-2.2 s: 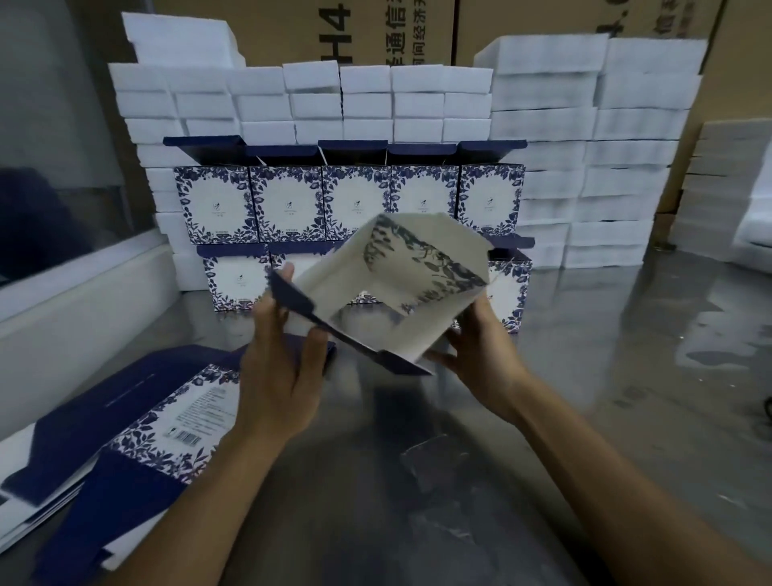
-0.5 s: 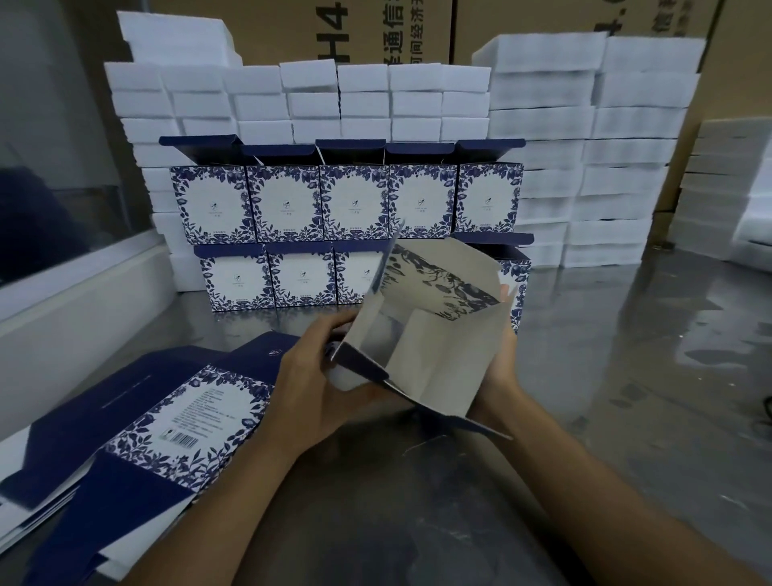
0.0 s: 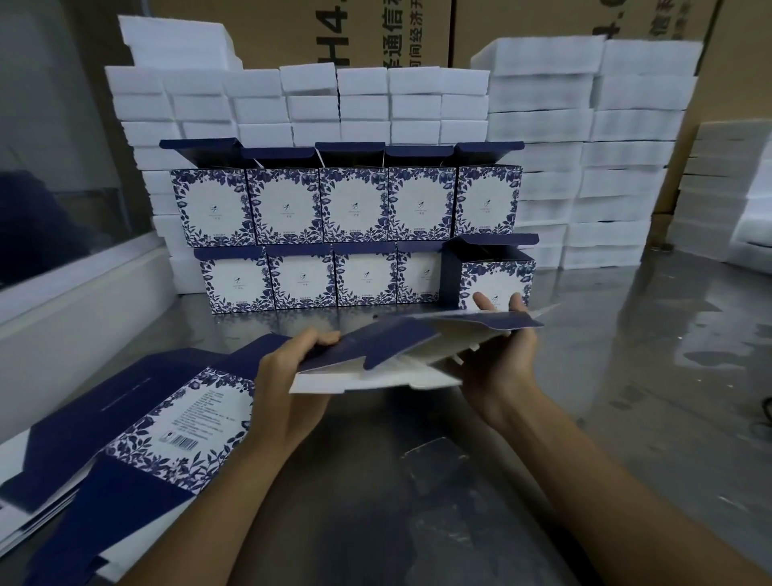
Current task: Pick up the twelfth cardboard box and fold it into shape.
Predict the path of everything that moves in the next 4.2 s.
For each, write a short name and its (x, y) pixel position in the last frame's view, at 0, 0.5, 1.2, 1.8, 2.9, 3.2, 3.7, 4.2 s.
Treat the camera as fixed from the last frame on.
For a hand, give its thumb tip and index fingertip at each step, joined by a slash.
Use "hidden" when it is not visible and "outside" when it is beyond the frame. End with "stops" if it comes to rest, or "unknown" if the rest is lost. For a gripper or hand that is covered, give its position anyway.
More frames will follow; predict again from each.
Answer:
navy and white floral cardboard box: hidden (362, 353) (402, 345) (375, 324) (367, 313) (371, 305) (373, 312) (374, 316)

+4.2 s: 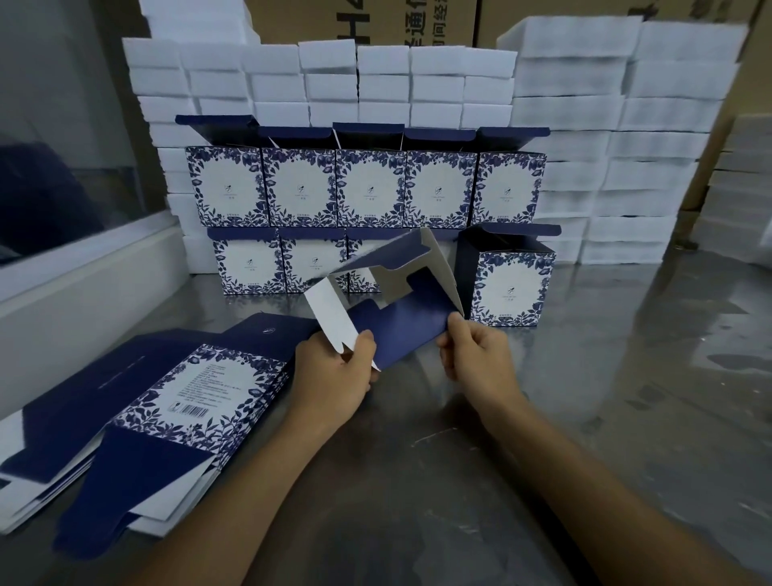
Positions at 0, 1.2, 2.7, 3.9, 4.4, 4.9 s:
navy and white floral cardboard box: (388, 302) (379, 317) (387, 318) (402, 325) stops
left hand: (363, 333)/(368, 367) (367, 312)/(345, 311) (369, 299)/(351, 313) (377, 338)/(346, 378) (367, 364)/(345, 389) (372, 320)/(371, 298)
right hand: (451, 315)/(443, 352) (437, 307)/(429, 288) (414, 354)/(437, 299) (441, 288)/(445, 312) (443, 286)/(443, 313) (440, 307)/(430, 307)

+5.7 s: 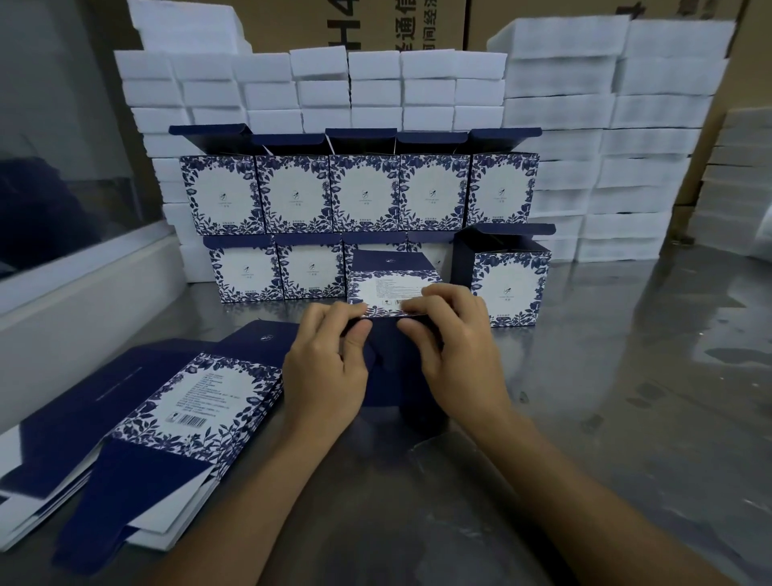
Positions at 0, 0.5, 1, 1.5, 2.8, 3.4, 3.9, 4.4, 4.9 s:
navy and white floral cardboard box: (392, 332) (394, 328) (393, 330) (387, 329) (388, 309) (407, 316) (395, 311) (391, 311) (415, 306)
left hand: (359, 319)/(361, 312) (387, 357)/(333, 289) (388, 361)/(346, 291) (386, 354)/(336, 302) (377, 343)/(339, 345) (397, 387)/(359, 304) (390, 385)/(348, 300) (394, 372)/(341, 289) (384, 308)/(367, 288)
right hand: (408, 316)/(410, 310) (437, 310)/(429, 303) (407, 354)/(430, 296) (397, 339)/(427, 305) (438, 311)/(423, 323) (466, 311)/(463, 342) (433, 326)/(436, 368) (418, 315)/(416, 357) (464, 277)/(430, 317)

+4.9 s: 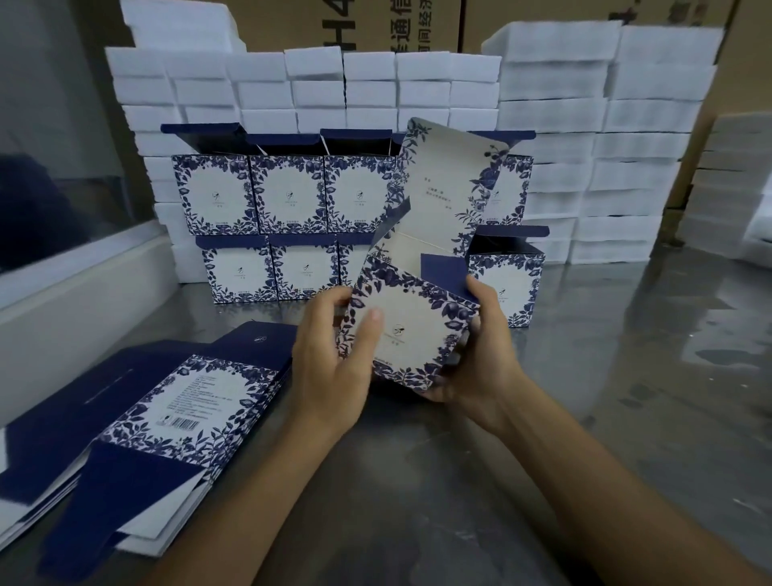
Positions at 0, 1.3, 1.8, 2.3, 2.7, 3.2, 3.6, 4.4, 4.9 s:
navy and white floral cardboard box: (410, 308) (340, 344) (356, 344) (373, 346) (387, 341) (385, 338) (381, 340) (389, 344) (392, 340)
left hand: (379, 310)/(362, 290) (278, 313)/(282, 318) (304, 318)/(301, 324) (342, 304)/(313, 289) (320, 301)/(334, 326) (337, 303)/(345, 295) (332, 301)/(326, 277) (363, 312)/(359, 303) (355, 314)/(354, 304)
right hand: (459, 279)/(425, 319) (381, 320)/(377, 300) (405, 308)/(394, 301) (419, 317)/(413, 348) (448, 302)/(420, 323) (451, 290)/(434, 305) (428, 292)/(432, 281) (400, 315)/(403, 301) (426, 309)/(427, 296)

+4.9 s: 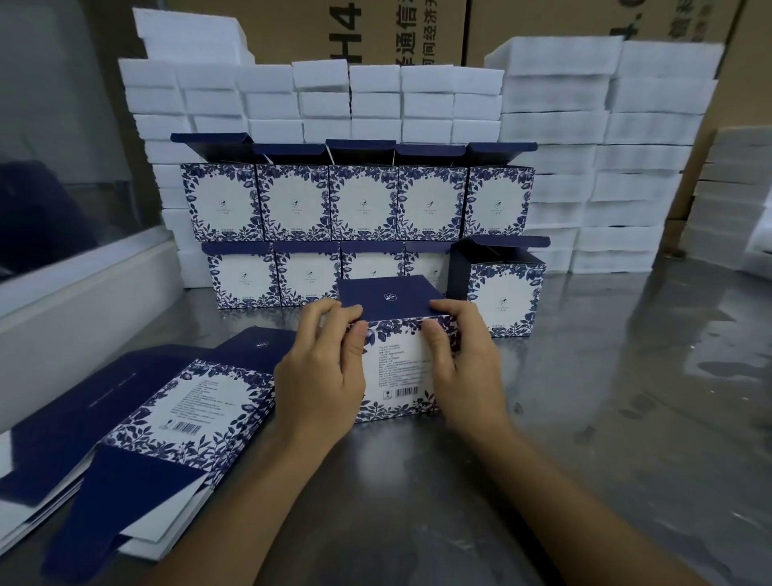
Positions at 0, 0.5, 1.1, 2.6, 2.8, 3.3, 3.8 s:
navy and white floral cardboard box: (393, 348) (385, 341) (376, 342) (389, 352) (390, 351) (393, 345) (404, 328)
left hand: (357, 322)/(356, 312) (343, 328)/(337, 282) (326, 336)/(318, 320) (359, 325)/(365, 313) (344, 325)/(362, 308) (358, 331)/(361, 296) (383, 365)/(364, 302)
right hand: (427, 318)/(428, 305) (426, 331)/(455, 298) (410, 349)/(435, 314) (393, 323)/(388, 319) (410, 319)/(419, 318) (438, 319)/(431, 305) (395, 349)/(399, 294)

